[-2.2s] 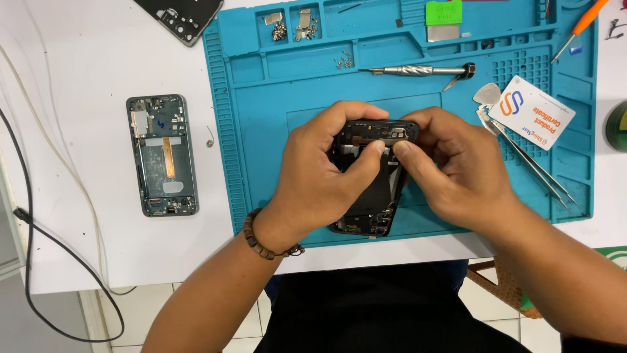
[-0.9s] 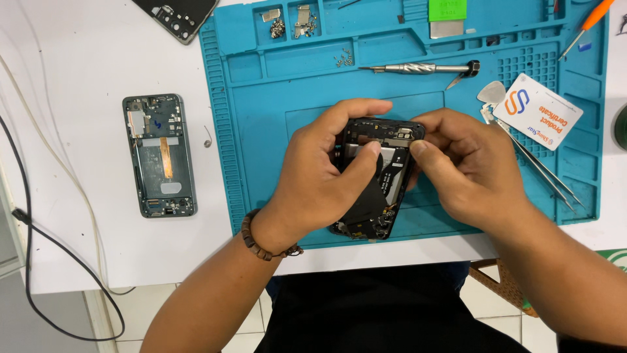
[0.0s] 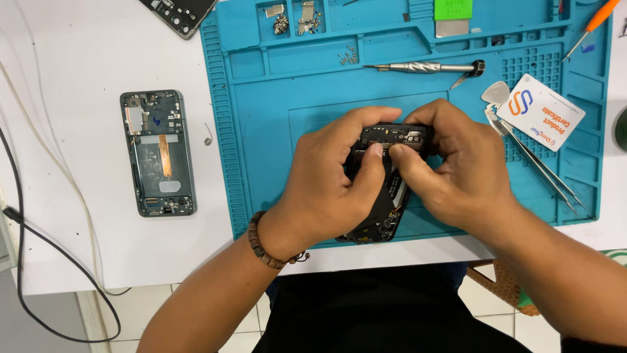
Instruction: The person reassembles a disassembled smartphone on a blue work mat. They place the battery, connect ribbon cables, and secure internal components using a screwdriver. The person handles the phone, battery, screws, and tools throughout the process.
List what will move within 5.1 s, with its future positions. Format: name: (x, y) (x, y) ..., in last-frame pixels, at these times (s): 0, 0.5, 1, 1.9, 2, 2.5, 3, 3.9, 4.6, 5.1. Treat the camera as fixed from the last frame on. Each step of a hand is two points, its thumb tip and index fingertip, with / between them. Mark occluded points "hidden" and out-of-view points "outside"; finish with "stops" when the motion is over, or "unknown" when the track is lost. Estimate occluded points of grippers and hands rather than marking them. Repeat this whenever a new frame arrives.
opened black smartphone: (386, 183) (385, 180) (402, 160) (396, 188) (395, 187) (384, 189) (369, 189) (384, 180) (372, 186) (370, 185)
black wireless charging coil cover: (378, 206) (368, 194) (372, 157) (402, 182) (400, 182) (378, 181) (368, 187) (378, 184) (372, 189) (371, 188)
left hand: (377, 147)/(396, 116) (367, 134)/(380, 76) (394, 175)/(358, 83) (379, 225)/(404, 154) (375, 222)/(400, 154) (341, 207)/(346, 158) (342, 204)/(350, 158) (331, 211)/(339, 189) (338, 217)/(339, 190) (335, 218)/(337, 188)
right hand: (400, 148)/(407, 135) (406, 139)/(411, 135) (447, 147)/(450, 127) (432, 227)/(462, 189) (431, 225)/(460, 191) (443, 224)/(473, 196) (377, 211)/(381, 170) (385, 206)/(398, 175) (385, 216)/(404, 190) (387, 220)/(403, 187)

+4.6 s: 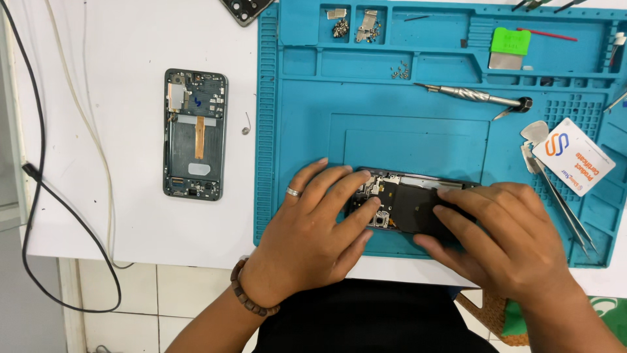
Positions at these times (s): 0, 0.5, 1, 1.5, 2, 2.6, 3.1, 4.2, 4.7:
opened black smartphone: (409, 204) (407, 203) (405, 202) (406, 203) (405, 203) (404, 203) (408, 202) (418, 205) (395, 196)
black wireless charging coil cover: (409, 207) (407, 206) (406, 206) (407, 207) (406, 206) (404, 206) (406, 204) (420, 206) (396, 198)
left hand: (371, 229)/(376, 203) (369, 230)/(374, 200) (367, 228)/(371, 201) (368, 229)/(373, 202) (367, 229)/(371, 200) (375, 229)/(375, 195) (377, 228)/(376, 195) (377, 226)/(379, 201) (357, 221)/(357, 193)
right hand: (415, 235)/(440, 214) (415, 239)/(438, 210) (421, 237)/(437, 211) (423, 239)/(441, 214) (420, 238)/(438, 215) (418, 237)/(434, 217) (416, 233)/(429, 216) (445, 245)/(470, 179) (425, 232)/(438, 192)

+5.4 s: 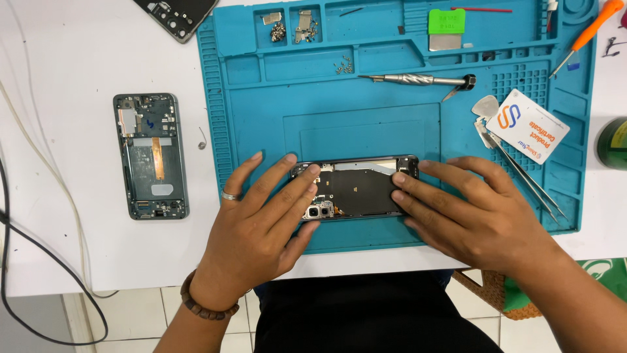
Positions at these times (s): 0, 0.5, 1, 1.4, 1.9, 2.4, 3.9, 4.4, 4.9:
silver precision screwdriver: (419, 79) (419, 79) (419, 79) (420, 80) (442, 56) (416, 110) (441, 115) (442, 120) (446, 115)
tiny screw: hidden hidden hidden hidden hidden hidden (319, 127) (320, 126) (341, 129)
left hand: (322, 217)/(317, 188) (318, 218)/(315, 190) (318, 219)/(315, 188) (314, 231)/(307, 194) (292, 161)/(294, 132) (350, 125)/(352, 126) (307, 123)/(323, 129) (309, 125)/(321, 130) (327, 137)/(332, 116)
right hand: (406, 215)/(393, 196) (410, 221)/(403, 198) (408, 229)/(402, 205) (456, 92)/(457, 59) (471, 72)/(472, 66) (440, 104)/(433, 109) (435, 119)/(505, 96) (432, 121)/(501, 104) (429, 110)/(494, 98)

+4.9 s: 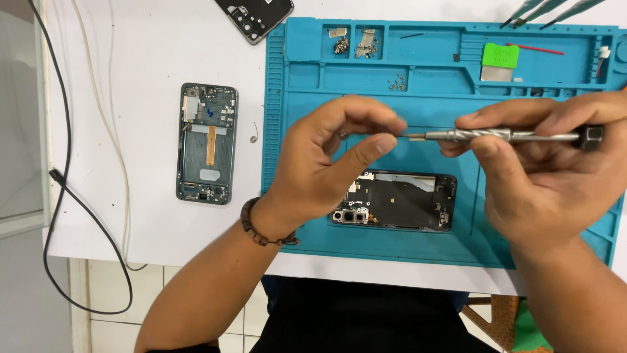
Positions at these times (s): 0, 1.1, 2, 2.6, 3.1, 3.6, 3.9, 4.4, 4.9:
opened black smartphone: (394, 200) (399, 198) (389, 198) (384, 200) (377, 199) (384, 199) (385, 199) (393, 199) (393, 199)
silver precision screwdriver: (500, 135) (520, 129) (417, 164) (380, 173) (366, 171) (376, 170) (379, 172) (548, 100) (563, 115)
left hand: (388, 141)/(393, 123) (382, 210)/(362, 183) (382, 225)/(358, 186) (381, 224)/(354, 190) (373, 226)/(353, 188) (376, 226)/(353, 189) (377, 229)/(357, 187) (361, 186)/(357, 163) (371, 66)/(370, 85)
right hand: (483, 129)/(551, 125) (486, 124)/(564, 115) (395, 164)/(405, 156) (358, 181)/(390, 165) (373, 166)/(383, 158) (350, 176)/(393, 161) (355, 173)/(386, 157) (551, 75)/(540, 84) (518, 102)/(611, 77)

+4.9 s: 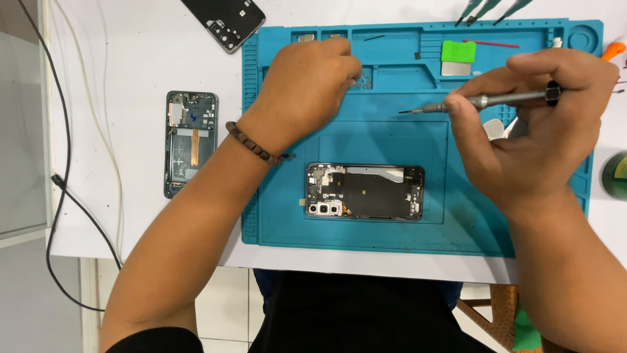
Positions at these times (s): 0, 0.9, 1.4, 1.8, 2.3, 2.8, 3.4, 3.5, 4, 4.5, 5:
opened black smartphone: (364, 192) (364, 192) (364, 192) (364, 192) (364, 192) (356, 190) (350, 191) stops
silver precision screwdriver: (485, 101) (425, 131) (350, 173) (346, 170) (328, 188) (300, 193) (272, 196) (267, 198) (266, 202) (270, 201) (259, 204)
tiny screw: hidden (306, 146) (316, 178) (315, 172) (324, 183) hidden hidden hidden hidden hidden hidden
left hand: (339, 71)/(339, 88) (304, 144)/(293, 149) (309, 176)/(301, 143) (310, 176)/(302, 148) (323, 183)/(318, 158) (317, 205)/(314, 188) (313, 201)/(312, 189) (313, 200)/(311, 188) (309, 198)/(309, 188) (307, 196)/(307, 188) (313, 200)/(309, 188)
right hand: (456, 94)/(521, 65) (420, 117)/(475, 93) (381, 162)/(440, 130) (383, 162)/(437, 136) (369, 191)/(394, 164) (346, 198)/(354, 170) (334, 205)/(339, 184) (329, 205)/(339, 192) (322, 222)/(343, 197) (329, 203)/(349, 197) (332, 205)/(336, 198)

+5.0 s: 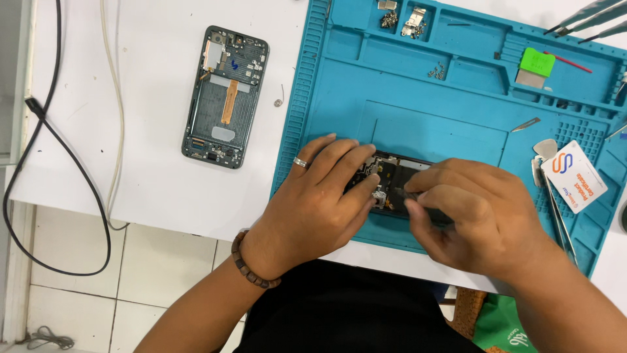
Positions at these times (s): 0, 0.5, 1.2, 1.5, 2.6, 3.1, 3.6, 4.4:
opened black smartphone: (402, 186) (407, 185) (406, 187) (405, 186) (422, 195) (456, 192) (521, 144) (507, 163)
silver precision screwdriver: (409, 195) (437, 200) (438, 196) (441, 192) (487, 148) (544, 152) (544, 152) hidden
black wireless charging coil cover: (399, 182) (399, 182) (399, 182) (399, 182) (399, 182) (436, 181) hidden hidden
left hand: (375, 191)/(374, 177) (376, 203)/(373, 196) (384, 205)/(377, 194) (388, 205)/(379, 193) (381, 217)/(404, 165) (438, 225)/(455, 161) (536, 154)/(556, 81) (490, 139)/(511, 81)
right hand: (408, 201)/(427, 196) (403, 200)/(429, 189) (407, 197)/(431, 188) (408, 197)/(430, 184) (456, 169)/(470, 141) (440, 228)/(455, 145) (528, 184)/(491, 111) (548, 174)/(456, 159)

